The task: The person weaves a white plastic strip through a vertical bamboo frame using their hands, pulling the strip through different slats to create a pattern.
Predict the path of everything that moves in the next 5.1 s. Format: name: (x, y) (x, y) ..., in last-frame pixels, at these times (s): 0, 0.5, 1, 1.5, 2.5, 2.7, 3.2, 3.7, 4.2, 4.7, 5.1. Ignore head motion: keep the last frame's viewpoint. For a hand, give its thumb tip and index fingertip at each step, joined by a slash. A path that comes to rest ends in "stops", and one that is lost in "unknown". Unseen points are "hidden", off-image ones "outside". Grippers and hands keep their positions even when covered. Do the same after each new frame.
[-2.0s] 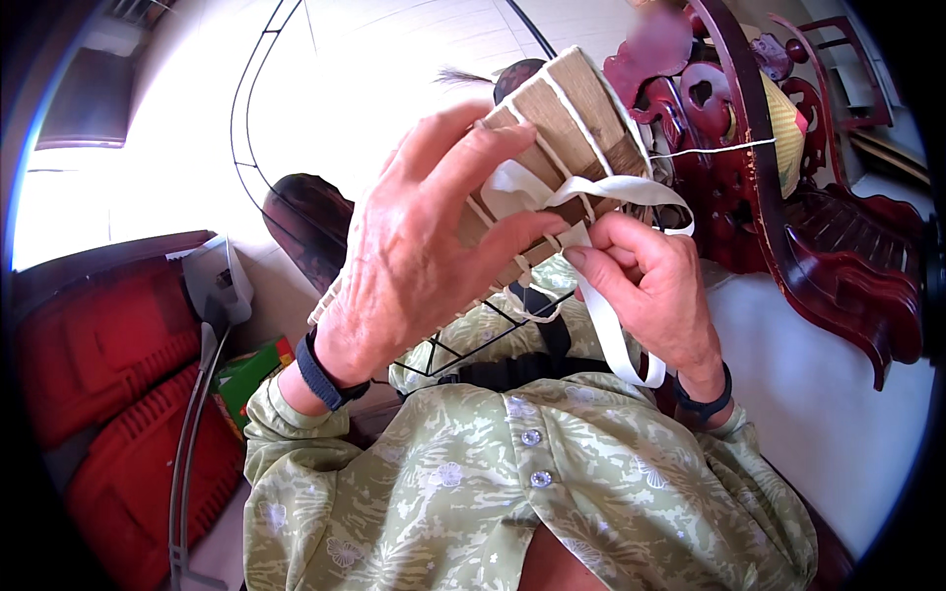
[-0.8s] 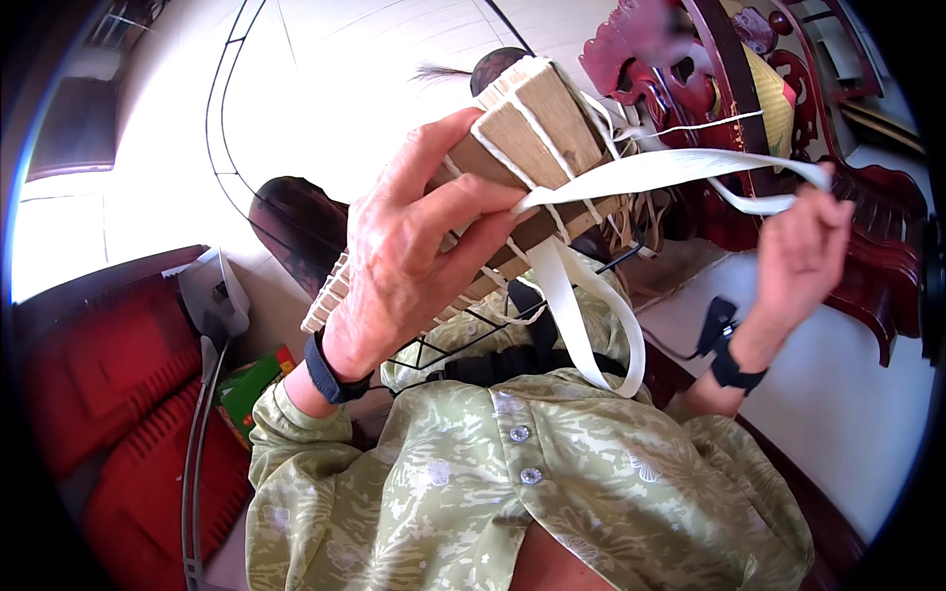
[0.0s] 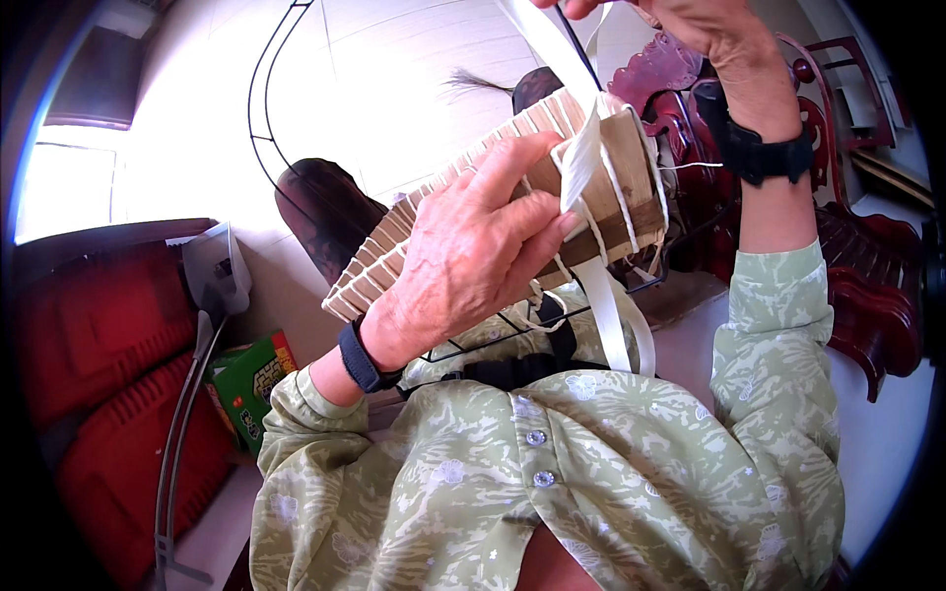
long white plastic strip: (569, 74) (594, 115) (557, 161) (568, 145) (589, 291) (600, 292) (601, 295) (594, 284) (591, 291) (594, 302) (602, 342)
left hand: (561, 221)/(541, 215) (565, 221)/(544, 216) (563, 218)/(545, 217) (550, 226)/(532, 216) (525, 238)/(550, 190) (519, 230)/(545, 183) (520, 234)/(543, 187) (498, 216)/(482, 213) (499, 250)/(490, 239) (508, 273)/(496, 259) (506, 288)/(494, 268)
right hand: outside (605, 152)/(589, 100) (515, 100)/(520, 84) (609, 325)/(631, 310) (603, 326)/(608, 320) (619, 337)/(642, 339) (615, 344)/(598, 326) (601, 327)/(592, 318) (600, 335)/(596, 324) (591, 330)/(599, 346) (630, 368)/(641, 374)

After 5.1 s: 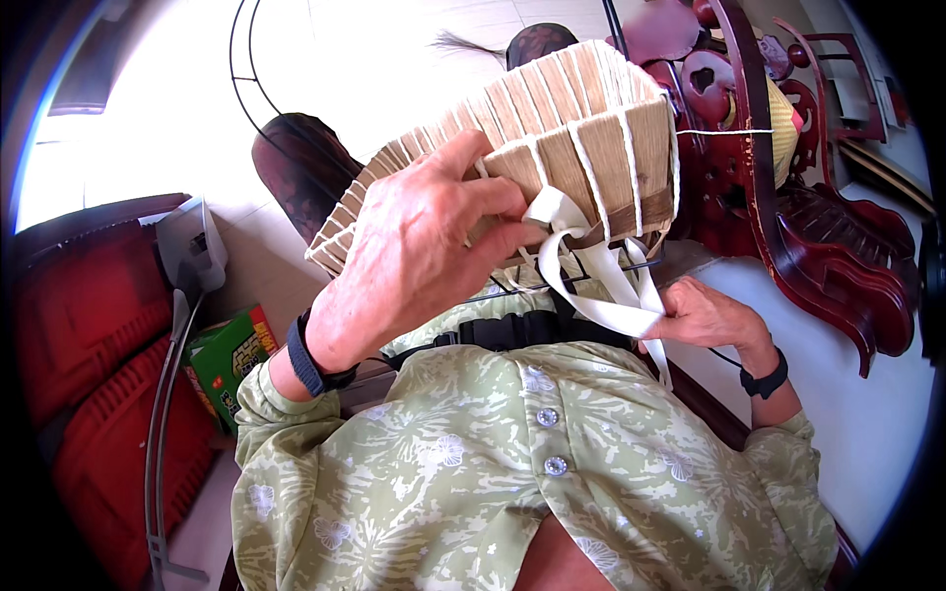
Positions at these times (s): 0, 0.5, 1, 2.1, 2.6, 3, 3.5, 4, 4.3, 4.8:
woven basket on black wire frame: (506, 180) (508, 178) (501, 193) (519, 183) (509, 178) (512, 167) (481, 144) (385, 77) (314, 72) (454, 99)
long white plastic strip: (613, 303) (618, 294) (634, 167) (631, 220) (638, 213) (781, 186) (609, 149) (767, 111) (833, 115) (583, 103)
left hand: (514, 240)/(500, 216) (514, 237)/(499, 213) (549, 175)/(515, 161) (536, 175)/(503, 161) (537, 159)/(490, 152) (531, 136)/(494, 138) (495, 109)/(452, 122) outside/(341, 17) outside/(252, 2) (456, 54)/(408, 71)
right hand: (638, 332)/(647, 339) (624, 308)/(613, 289) (655, 154)/(670, 176) (763, 191)/(771, 184) (655, 268)/(698, 288) (895, 266)/(891, 277) (612, 197)/(648, 146) (819, 162)/(829, 159) (882, 223)/(883, 220) (608, 136)/(653, 99)

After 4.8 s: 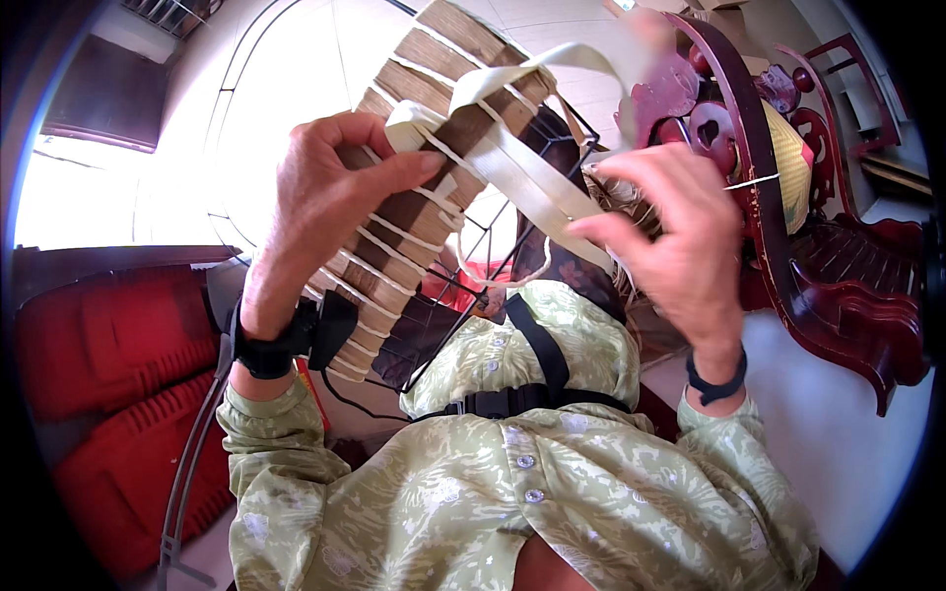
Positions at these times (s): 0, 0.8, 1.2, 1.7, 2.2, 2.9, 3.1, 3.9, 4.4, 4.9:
woven basket on black wire frame: (436, 199) (467, 215) (503, 244) (488, 251) (506, 284) (504, 285) (507, 280) (498, 230) (448, 189) (445, 175)
long white plastic strip: (547, 192) (684, 225) (648, 142) (706, 99) (573, 164) (541, 192) (548, 204) (592, 254) (596, 234) (570, 211)
left hand: (433, 160)/(398, 176) (485, 178)/(460, 185) (505, 239)/(484, 224) (495, 243)/(461, 236) (526, 314)/(514, 290) (519, 301)/(506, 280) (519, 299)/(504, 275) (506, 222)/(478, 215) (459, 158)/(436, 170) (446, 153)/(418, 166)
right hand: (577, 218)/(616, 176) (803, 290)/(791, 297) (687, 198)/(705, 151) (824, 192)/(795, 170) outside (515, 159)/(512, 154) (465, 142)/(447, 120) (607, 282)/(635, 263) (692, 357)/(702, 359) (630, 239)/(632, 222)

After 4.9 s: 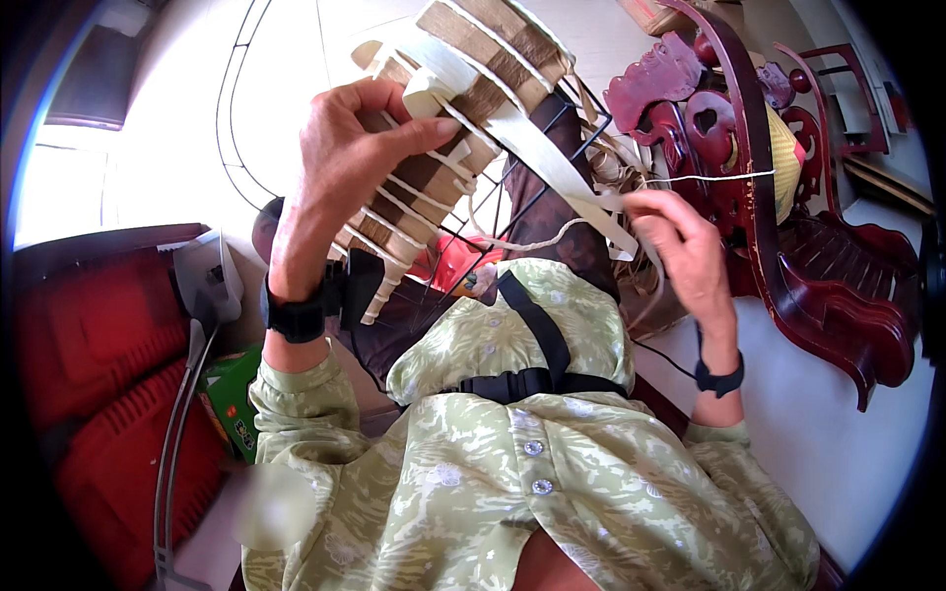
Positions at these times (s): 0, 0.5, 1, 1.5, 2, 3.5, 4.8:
woven basket on black wire frame: (443, 148) (444, 150) (419, 124) (439, 170) (527, 258) (520, 267) (518, 274)
long white plastic strip: (576, 192) (673, 154) (689, 207) (576, 169) (623, 302) (634, 322) (645, 320)
left hand: (446, 123)/(413, 136) (452, 129)/(423, 132) (406, 99)/(377, 113) (451, 147)/(419, 156) (547, 260)/(509, 252) (528, 289)/(506, 275) (534, 284)/(534, 269)
right hand: (634, 224)/(633, 205) (773, 196)/(772, 196) (760, 223)/(765, 219) (619, 184)/(635, 184) (676, 282)/(693, 261) (656, 331)/(672, 337) (670, 331)/(678, 330)

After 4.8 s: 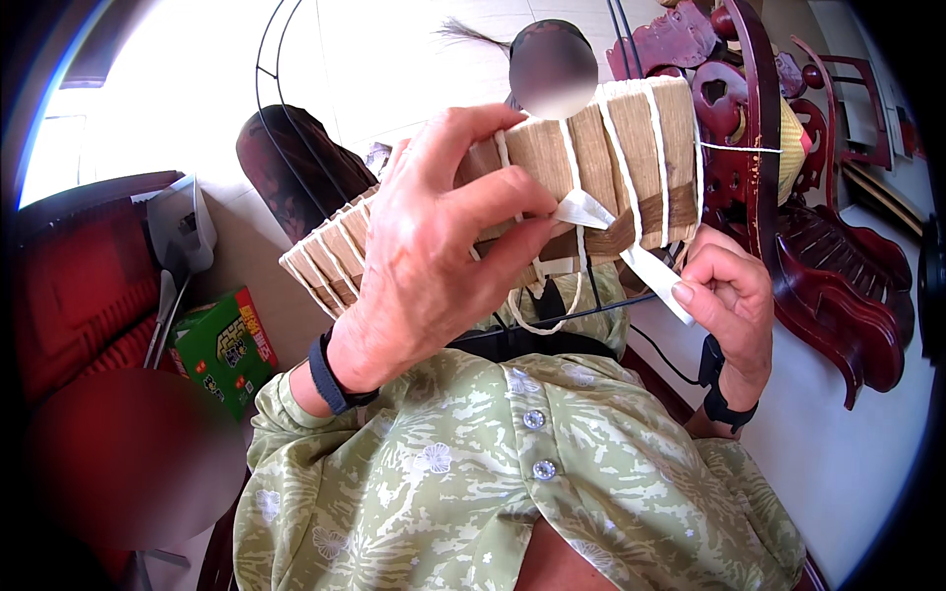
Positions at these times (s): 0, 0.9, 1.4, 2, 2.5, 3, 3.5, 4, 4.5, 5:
woven basket on black wire frame: (510, 207) (511, 194) (511, 195) (518, 201) (493, 190) stops
long white plastic strip: (653, 275) (648, 274) (708, 308) (690, 305) (713, 202) (732, 172) (737, 153) (705, 180) (690, 212) (659, 176)
left hand: (528, 221)/(530, 201) (589, 224)/(581, 172) (579, 225)/(564, 179) (641, 208)/(644, 151) (629, 168)/(679, 135) (671, 156)/(680, 133) (677, 239)/(710, 215) (692, 213)/(674, 221) (662, 150)/(637, 164) (631, 140)/(610, 161)
right hand: (676, 292)/(684, 292) (665, 284)/(675, 288) (788, 364)/(793, 350) (772, 321)/(773, 318) (727, 263)/(717, 238) (728, 247)/(741, 237) (759, 194)/(765, 183) (757, 191)/(752, 162) (705, 175)/(697, 184) (665, 99)/(663, 114)

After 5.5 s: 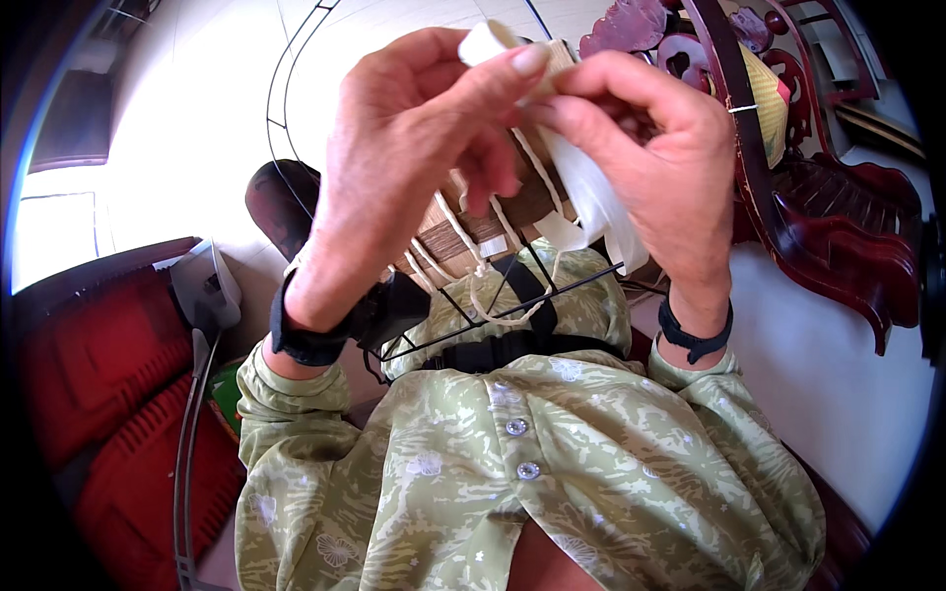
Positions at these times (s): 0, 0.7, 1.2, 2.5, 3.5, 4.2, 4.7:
woven basket on black wire frame: (480, 199) (480, 199) (480, 199) (475, 168) (497, 209) stops
long white plastic strip: (576, 163) (553, 154) (599, 145) (598, 152) (625, 242) (605, 249) (594, 275)
left hand: (538, 48)/(523, 76) (518, 33)/(471, 57) (653, 68)/(593, 23) (497, 119)/(476, 60) (565, 200)/(567, 166) (553, 207)/(545, 182) (569, 217)/(548, 194)
right hand: (546, 108)/(547, 94) (590, 132)/(591, 97) (593, 169)/(614, 155) (600, 162)/(616, 131) (618, 249)/(631, 237) (610, 255)/(617, 252) (612, 275)/(629, 283)

